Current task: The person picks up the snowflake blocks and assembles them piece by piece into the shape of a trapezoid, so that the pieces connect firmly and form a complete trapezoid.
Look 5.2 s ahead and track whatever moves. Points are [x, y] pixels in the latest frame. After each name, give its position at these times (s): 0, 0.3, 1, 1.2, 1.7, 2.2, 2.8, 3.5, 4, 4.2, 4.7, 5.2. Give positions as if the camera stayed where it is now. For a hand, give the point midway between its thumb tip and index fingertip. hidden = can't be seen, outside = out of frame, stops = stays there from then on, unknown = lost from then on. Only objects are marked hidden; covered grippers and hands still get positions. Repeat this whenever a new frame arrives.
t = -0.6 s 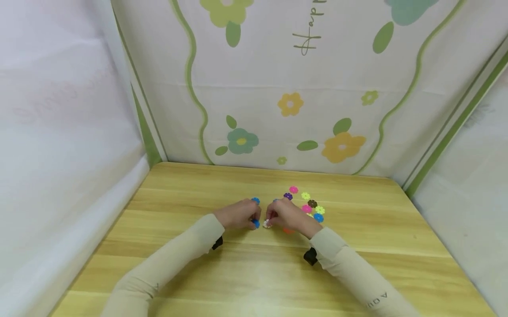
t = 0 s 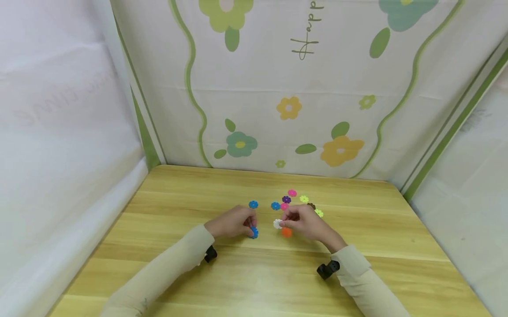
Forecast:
blue snowflake block: [255, 232] [255, 234] [255, 232] [255, 233] [256, 234] [259, 233] [252, 236] [245, 238] [245, 239] [245, 239] [246, 238] [248, 235]
white snowflake block: [278, 224] [278, 226] [268, 227] [268, 227] [265, 229] [264, 229] [259, 231] [253, 233] [253, 232] [252, 233] [254, 232] [256, 229]
brown snowflake block: [241, 212] [241, 212] [241, 212] [241, 212] [241, 212] [241, 212] [241, 212] [241, 212] [242, 214] [248, 215] [267, 214] [275, 216]
left hand: [254, 234] [253, 236] [255, 233] [255, 233] [256, 235] [259, 233] [251, 236] [244, 238] [244, 239] [244, 239] [245, 238] [248, 234]
right hand: [281, 227] [283, 230] [271, 230] [271, 230] [269, 233] [268, 233] [262, 228] [239, 214] [241, 218] [247, 218] [267, 216] [277, 218]

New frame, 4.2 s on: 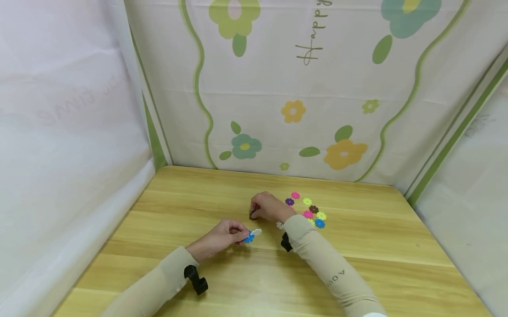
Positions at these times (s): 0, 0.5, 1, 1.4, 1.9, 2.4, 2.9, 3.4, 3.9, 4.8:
blue snowflake block: [249, 238] [250, 236] [252, 233] [255, 232] [256, 232] [256, 230] [257, 237] [256, 242] [247, 244] [244, 243]
brown snowflake block: [252, 215] [271, 214] [279, 215] [278, 219] [273, 222] [271, 222] [271, 227] [270, 232] [260, 232] [256, 230]
left hand: [248, 237] [249, 236] [252, 233] [255, 232] [255, 232] [256, 229] [259, 225] [267, 230] [258, 232] [255, 230]
right hand: [251, 217] [270, 216] [280, 218] [278, 221] [273, 225] [271, 223] [271, 229] [269, 232] [263, 209] [260, 208]

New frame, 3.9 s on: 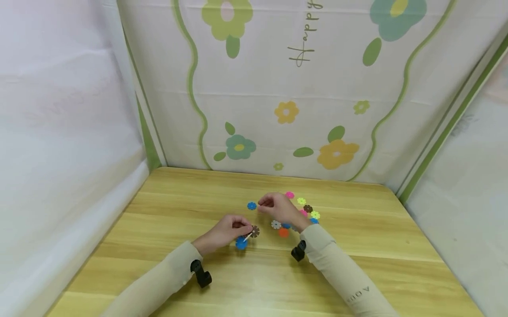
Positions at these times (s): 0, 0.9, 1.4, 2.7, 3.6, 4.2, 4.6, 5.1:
blue snowflake block: [252, 206] [254, 208] [264, 213] [263, 226] [262, 227] stops
right hand: [258, 209] [254, 208] [266, 213] [265, 225] [273, 227] [275, 220] [273, 219] [272, 224]

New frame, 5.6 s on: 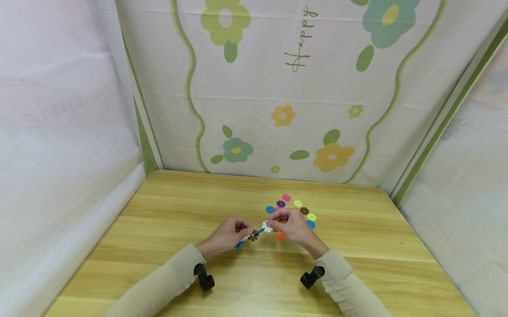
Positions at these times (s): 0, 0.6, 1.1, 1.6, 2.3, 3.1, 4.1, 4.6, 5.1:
left hand: [252, 234] [253, 233] [251, 228] [250, 228] [249, 231] [259, 234] [261, 226] [263, 229] [262, 230]
right hand: [266, 225] [266, 223] [267, 222] [265, 223] [262, 224] [263, 226] [261, 227] [270, 226] [282, 231]

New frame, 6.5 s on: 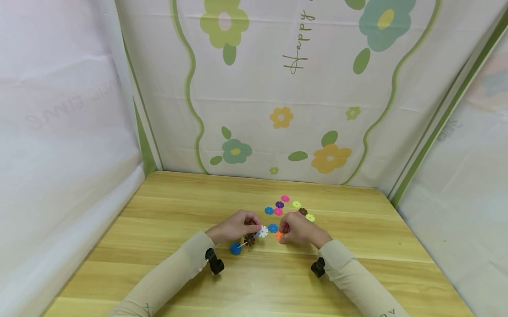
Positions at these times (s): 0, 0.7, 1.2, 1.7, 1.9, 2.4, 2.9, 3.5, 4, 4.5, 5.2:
orange snowflake block: [279, 236] [275, 226] [272, 226] [269, 229] [269, 228] [269, 225] [268, 230] [265, 229] stops
blue snowflake block: [273, 228] [273, 228] [273, 228] [273, 228] [273, 228] [273, 228] [273, 228] [273, 228] [274, 227] [273, 218] [271, 223]
right hand: [280, 240] [277, 226] [274, 228] [272, 230] [271, 229] [272, 227] [270, 229] [272, 228] [274, 231] [273, 218] [270, 223]

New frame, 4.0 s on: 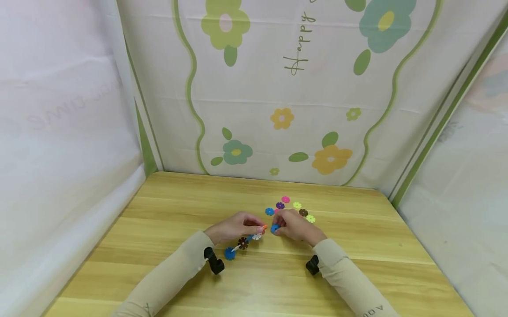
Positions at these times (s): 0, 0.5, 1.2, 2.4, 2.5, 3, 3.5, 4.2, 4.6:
red snowflake block: [301, 237] [301, 237] hidden [301, 236] [300, 236] [301, 232] [290, 220] [277, 222] [275, 221]
right hand: [274, 231] [274, 219] [271, 223] [302, 235] [302, 237] [303, 232] [292, 222] [279, 224] [278, 222]

